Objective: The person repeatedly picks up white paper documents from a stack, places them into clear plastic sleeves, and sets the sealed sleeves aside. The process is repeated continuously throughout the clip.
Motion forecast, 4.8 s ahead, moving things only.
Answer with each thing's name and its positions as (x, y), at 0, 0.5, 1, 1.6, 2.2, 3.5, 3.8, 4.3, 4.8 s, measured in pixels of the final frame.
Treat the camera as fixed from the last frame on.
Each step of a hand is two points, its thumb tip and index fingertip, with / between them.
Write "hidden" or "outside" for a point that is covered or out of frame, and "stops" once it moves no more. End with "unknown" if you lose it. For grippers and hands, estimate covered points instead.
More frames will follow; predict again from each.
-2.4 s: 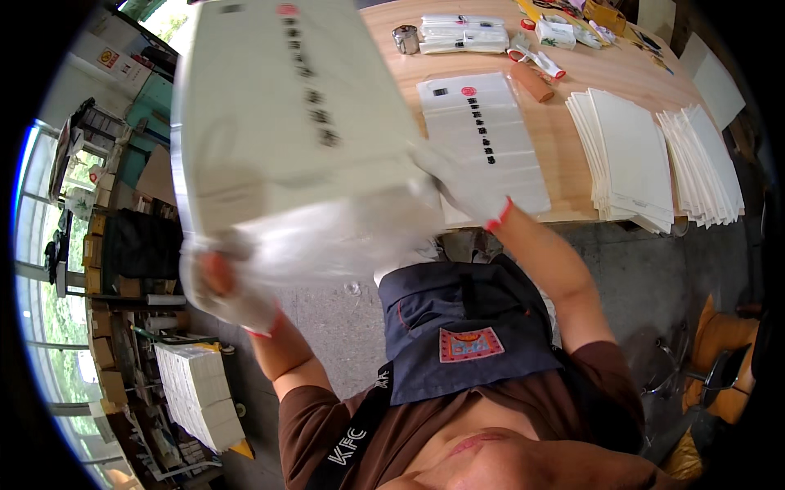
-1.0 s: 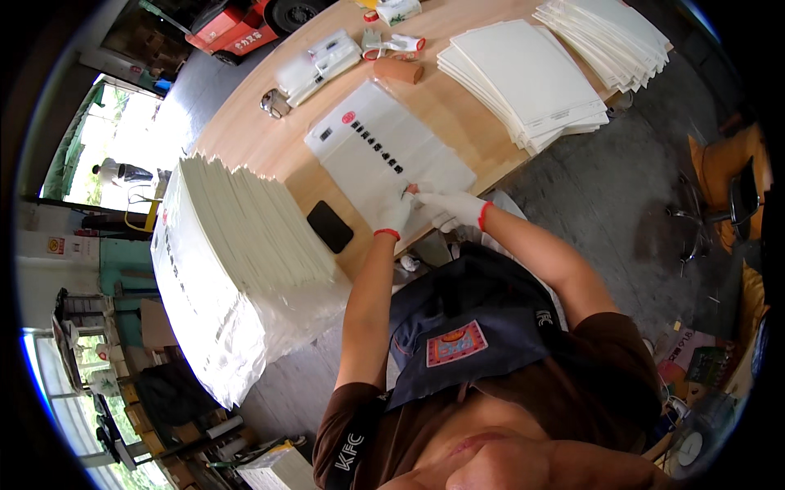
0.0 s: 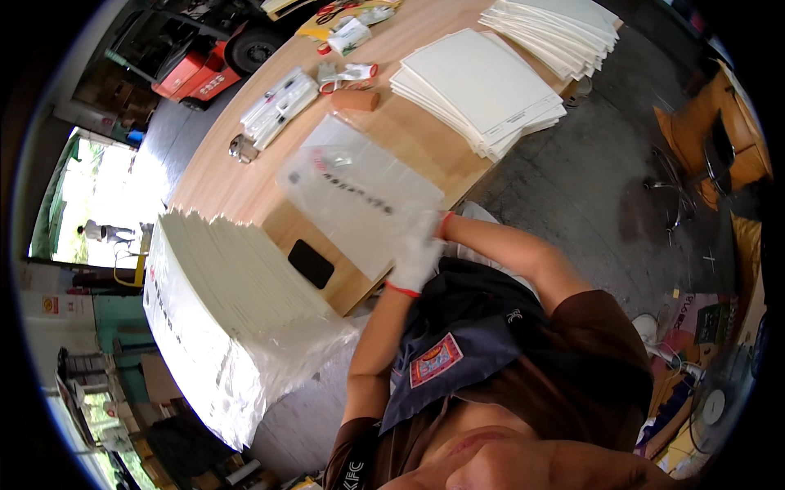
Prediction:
clear printed plastic sleeve: (356, 198) (354, 205) (335, 213) (352, 218) (318, 234) (385, 251) (391, 251) (387, 225) (211, 321)
white paper document: (481, 83) (479, 78) (451, 181) (416, 174) (394, 235) (402, 262) (394, 249) (383, 213) (196, 314)
left hand: (437, 228)/(440, 216) (426, 192)/(428, 185) (416, 199)/(417, 197) (291, 199)/(305, 175) (407, 247)/(410, 238) (402, 347)/(397, 355) (399, 329)/(393, 335) (392, 289)/(390, 288) (206, 445)/(189, 446)
right hand: (400, 233)/(396, 227) (495, 129)/(499, 122) (501, 178)/(491, 174) (473, 215)/(473, 200) (416, 235)/(417, 228) (495, 282)/(501, 278) (473, 283)/(478, 278) (461, 210)/(459, 212) (273, 271)/(272, 276)

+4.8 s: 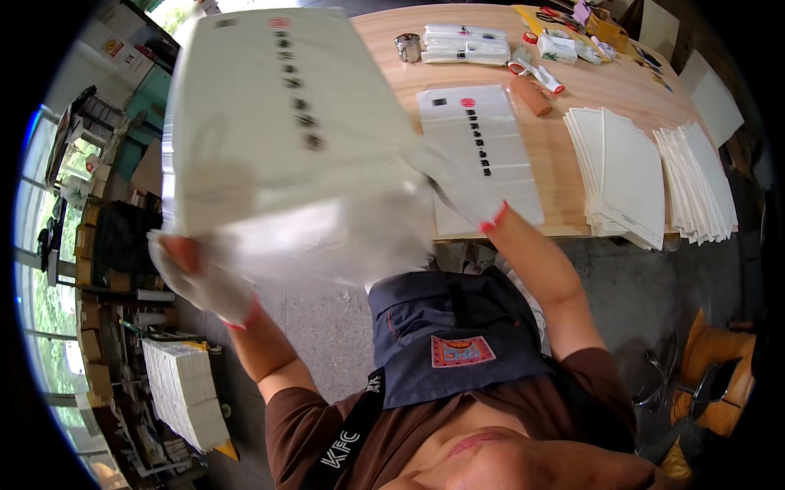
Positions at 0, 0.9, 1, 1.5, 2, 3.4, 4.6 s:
clear printed plastic sleeve: (300, 141) (252, 148) stops
white paper document: (294, 122) (255, 136) stops
clear printed plastic sleeve: (478, 153) (492, 157) (495, 157) (508, 168) (523, 192) (524, 191) (487, 200)
white paper document: (630, 175) (630, 175) (630, 175) (630, 175) (630, 175) (569, 221) (478, 213)
left hand: (177, 248)/(156, 236) (486, 209)/(481, 207) (484, 204)/(481, 205) (469, 132)/(465, 124) (535, 271)/(546, 266) (545, 244)/(545, 213) (486, 275)/(496, 265)
right hand: (411, 153)/(395, 156) (479, 280)/(476, 287) (485, 268)/(481, 276) (514, 216)/(513, 225) (490, 221)/(493, 222) (570, 244)/(574, 237) (527, 259)/(536, 239)

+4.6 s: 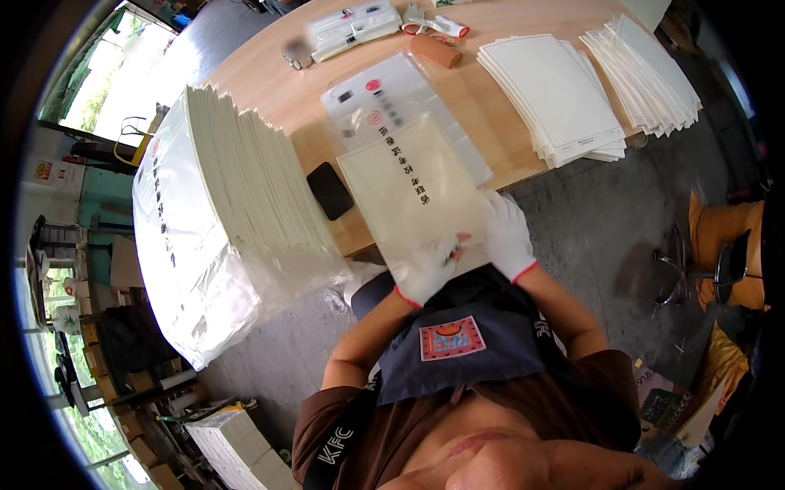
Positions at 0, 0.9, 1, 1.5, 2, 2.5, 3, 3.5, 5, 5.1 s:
clear printed plastic sleeve: (411, 190) (419, 190) (422, 195) (269, 205) (183, 233) stops
white paper document: (417, 196) (417, 178) (417, 180) (260, 178) (176, 207) (178, 216) stops
clear printed plastic sleeve: (386, 92) (386, 92) (386, 92) (386, 92) (386, 92) (403, 136) (402, 135) (405, 147) (444, 123) (444, 122)
left hand: (450, 253)/(457, 240) (385, 302)/(382, 305) (380, 267)/(380, 270) (255, 317)/(247, 307) (234, 330)/(226, 323) (433, 187)/(429, 184) (424, 179)/(423, 176) (405, 134)/(401, 124) (498, 165)/(501, 159) (503, 163)/(506, 159)
right hand: (487, 222)/(487, 200) (505, 267)/(505, 269) (502, 224)/(502, 222) (379, 206)/(364, 203) (264, 253)/(276, 255) (430, 270)/(434, 276) (439, 196)/(436, 203) (432, 162)/(427, 165) (560, 154)/(565, 152) (557, 156)/(561, 156)

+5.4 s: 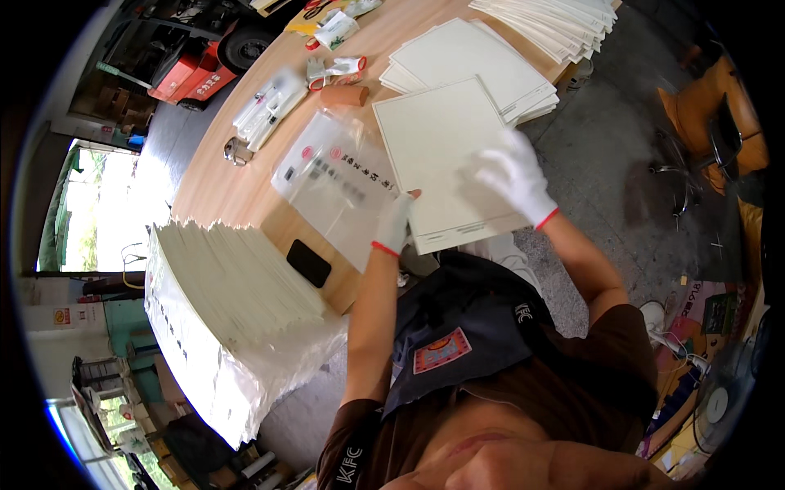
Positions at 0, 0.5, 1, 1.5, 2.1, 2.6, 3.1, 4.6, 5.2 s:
clear printed plastic sleeve: (356, 169) (351, 201) (335, 205) (349, 216) (380, 261) (371, 227) (311, 242) (193, 346) (193, 346)
white paper document: (450, 163) (455, 162) (431, 216) (388, 218) (393, 265) (370, 218) (309, 227) (188, 336) (188, 336)
clear printed plastic sleeve: (325, 202) (325, 202) (325, 202) (325, 202) (325, 202) (325, 202) (325, 202) (354, 184) (358, 192)
left hand: (418, 191)/(423, 187) (420, 202)/(410, 175) (408, 256)/(407, 240) (412, 224)/(414, 210) (403, 346)/(398, 353) (394, 339)/(389, 338) (337, 310)/(336, 309) (390, 220)/(386, 218) (311, 195)/(309, 187)
right hand: (485, 177)/(489, 159) (471, 185)/(472, 176) (439, 208)/(440, 207) (412, 253)/(405, 239) (491, 287)/(498, 281) (487, 267)/(494, 268) (395, 245)/(384, 250) (418, 247)/(422, 256) (409, 199)/(418, 196)

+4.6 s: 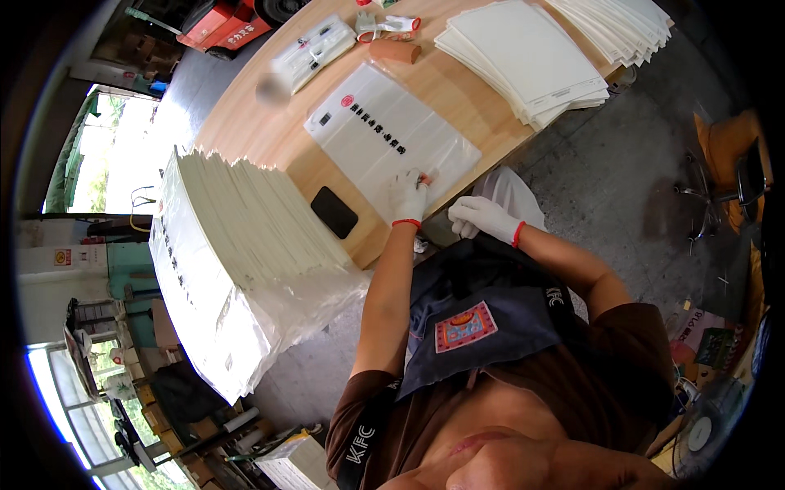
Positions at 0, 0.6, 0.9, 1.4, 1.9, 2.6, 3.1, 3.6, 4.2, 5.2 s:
clear printed plastic sleeve: (390, 141) (396, 148) (384, 156) (379, 165) (394, 167) (406, 181) (371, 176) (392, 174) (421, 221) (345, 198)
white paper document: (527, 58) (527, 58) (527, 58) (527, 58) (523, 69) (491, 137) (451, 190) (418, 187) (426, 226) (342, 185)
left hand: (424, 181)/(421, 179) (350, 141)/(349, 133) (427, 153)/(430, 135) (414, 184)/(415, 171) (469, 133)/(480, 130) (479, 184)/(464, 153) (448, 249)/(443, 222) (442, 205)/(446, 194) (422, 321)/(417, 325) (346, 284)/(336, 287)
right hand: (454, 210)/(455, 221) (449, 161)/(456, 162) (417, 168)/(417, 163) (474, 161)/(479, 151) (515, 130)/(522, 128) (501, 166)/(507, 152) (459, 190)/(459, 185) (453, 224)/(440, 208) (530, 272)/(534, 267) (424, 212)/(411, 212)

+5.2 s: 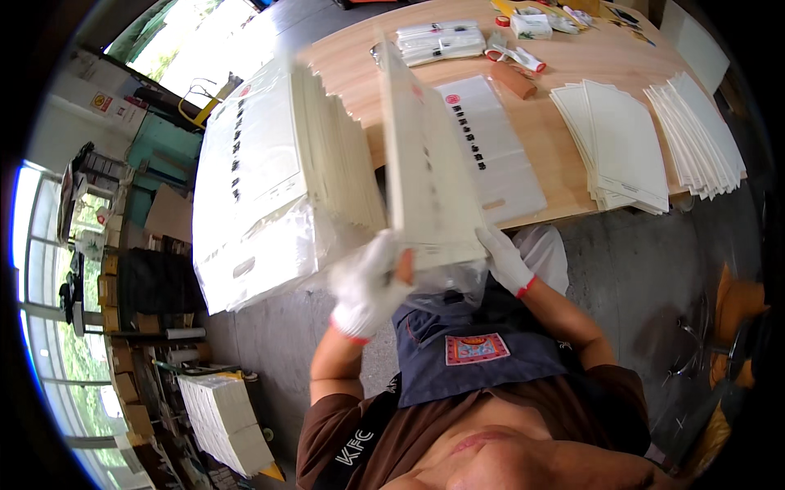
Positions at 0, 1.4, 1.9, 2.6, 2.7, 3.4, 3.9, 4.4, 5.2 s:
clear printed plastic sleeve: (429, 178) (248, 179) stops
white paper document: (429, 165) (248, 166) stops
clear printed plastic sleeve: (493, 149) (485, 153) (493, 155) (480, 157) (488, 150) (491, 167) (498, 176) (488, 153) (473, 219)
white paper document: (626, 141) (626, 141) (626, 141) (626, 141) (628, 147) (564, 209) (518, 199) (500, 191) (473, 235)
left hand: (403, 250)/(393, 248) (484, 192)/(481, 193) (470, 142)/(471, 131) (490, 191)/(491, 185) (505, 189)/(507, 183) (530, 228)/(533, 202) (456, 139)/(465, 119) (521, 236)/(544, 224) (424, 310)/(417, 313)
right hand: (482, 227)/(468, 221) (500, 226)/(494, 235) (511, 209)/(509, 197) (578, 187)/(589, 176) (598, 185)/(605, 177) (580, 221)/(571, 209) (559, 244)/(562, 235) (510, 214)/(511, 194) (530, 304)/(538, 302)

